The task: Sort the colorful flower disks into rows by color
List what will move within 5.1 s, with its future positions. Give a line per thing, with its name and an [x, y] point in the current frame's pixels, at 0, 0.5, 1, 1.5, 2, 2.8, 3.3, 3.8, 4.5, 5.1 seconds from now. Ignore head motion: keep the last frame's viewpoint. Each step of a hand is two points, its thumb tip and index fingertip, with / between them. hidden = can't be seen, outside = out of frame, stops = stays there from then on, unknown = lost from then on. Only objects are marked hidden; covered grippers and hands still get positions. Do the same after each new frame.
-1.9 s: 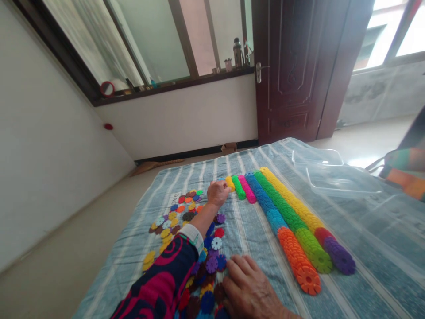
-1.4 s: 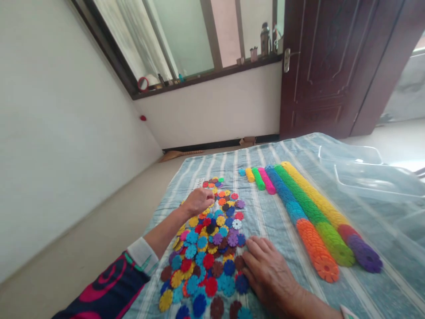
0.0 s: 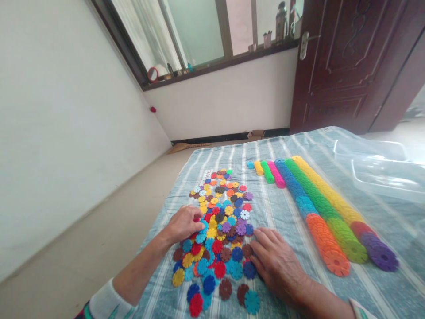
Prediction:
light blue flower disk: [201, 235] [203, 227] [204, 228] [207, 216] [239, 183] [252, 178] [251, 162] stops
left hand: [202, 227]/[200, 226] [201, 227]/[204, 227] [201, 231]/[200, 229] [206, 216]/[200, 219] [239, 182]/[235, 183] [247, 178]/[251, 178] [245, 164]/[247, 164] [247, 164]/[249, 165] [246, 164]/[248, 162] [247, 166]/[246, 167]
right hand: [252, 253]/[249, 255] [250, 254]/[250, 255] [249, 254]/[249, 254] [249, 253]/[249, 253] [246, 251]/[249, 252] [236, 246]/[246, 244] [239, 239]/[246, 240] [238, 239]/[243, 240] [236, 240]/[241, 241] [239, 239]/[243, 240]

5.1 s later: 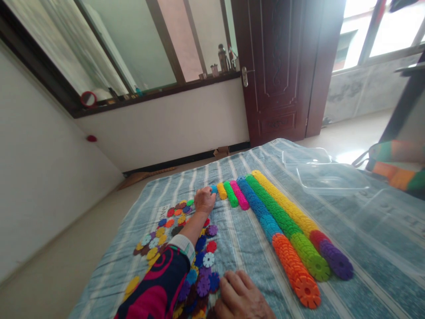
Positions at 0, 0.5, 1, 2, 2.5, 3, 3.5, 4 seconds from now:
left hand: [213, 194]/[213, 195] [202, 204]/[204, 207] [179, 253]/[181, 258] [194, 285]/[190, 290] [168, 297]/[161, 304] outside outside outside
right hand: [210, 305]/[216, 304] [206, 317]/[219, 309] outside outside outside stops

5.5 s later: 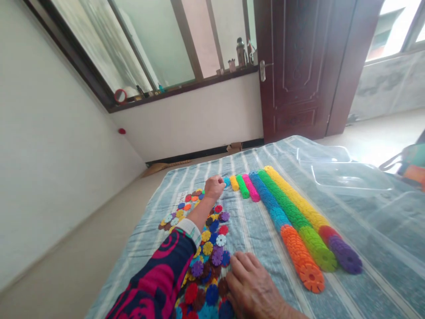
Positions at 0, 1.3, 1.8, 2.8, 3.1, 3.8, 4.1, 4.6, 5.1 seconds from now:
left hand: [222, 185]/[224, 186] [226, 185]/[226, 184] [210, 199]/[211, 202] [199, 241]/[200, 242] [195, 240]/[198, 240] [191, 246]/[196, 245] [189, 251]/[194, 251] [190, 246]/[196, 245] [195, 231]/[201, 229]
right hand: [219, 287]/[228, 283] [219, 285]/[225, 279] [225, 289]/[229, 290] [227, 291]/[230, 294] [226, 290]/[230, 292] [228, 290]/[230, 293] [230, 290]/[231, 293] [232, 294]/[233, 296] [233, 297]/[232, 294]

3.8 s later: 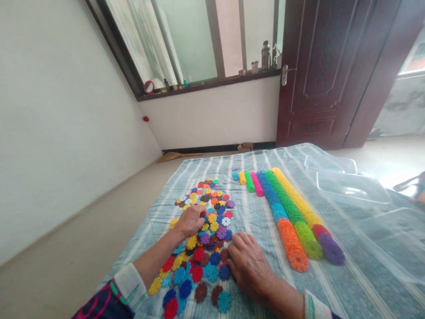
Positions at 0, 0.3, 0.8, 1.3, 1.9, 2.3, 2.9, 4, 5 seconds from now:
left hand: [200, 221]/[204, 221] [197, 224]/[202, 225] [199, 220]/[204, 221] [204, 210]/[209, 210] [206, 211]/[210, 212] [207, 211]/[211, 213] [204, 211]/[208, 212] [199, 216]/[201, 216] [200, 222]/[200, 219]
right hand: [226, 258]/[227, 260] [228, 258]/[229, 260] [229, 261]/[230, 262] [230, 263]/[229, 261] stops

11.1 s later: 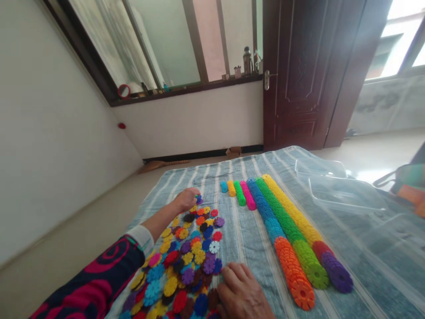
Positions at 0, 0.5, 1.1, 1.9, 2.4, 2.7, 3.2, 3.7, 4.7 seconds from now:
light blue flower disk: hidden [158, 276] [160, 276] [195, 225] [222, 191] [224, 190] [224, 188] [225, 189] [224, 197]
left hand: [193, 200]/[200, 199] [172, 235]/[174, 242] [156, 280]/[155, 277] [195, 227]/[195, 230] [218, 192]/[224, 190] [222, 190]/[228, 189] [223, 192]/[225, 190] [223, 193]/[224, 191] [175, 256]/[171, 262]
right hand: [212, 294]/[220, 296] [224, 302]/[222, 312] [228, 305]/[223, 313] [218, 302]/[221, 306] [212, 301]/[219, 296] [210, 302]/[218, 295] [210, 301]/[218, 293] [211, 300]/[218, 296] [228, 304]/[225, 312]

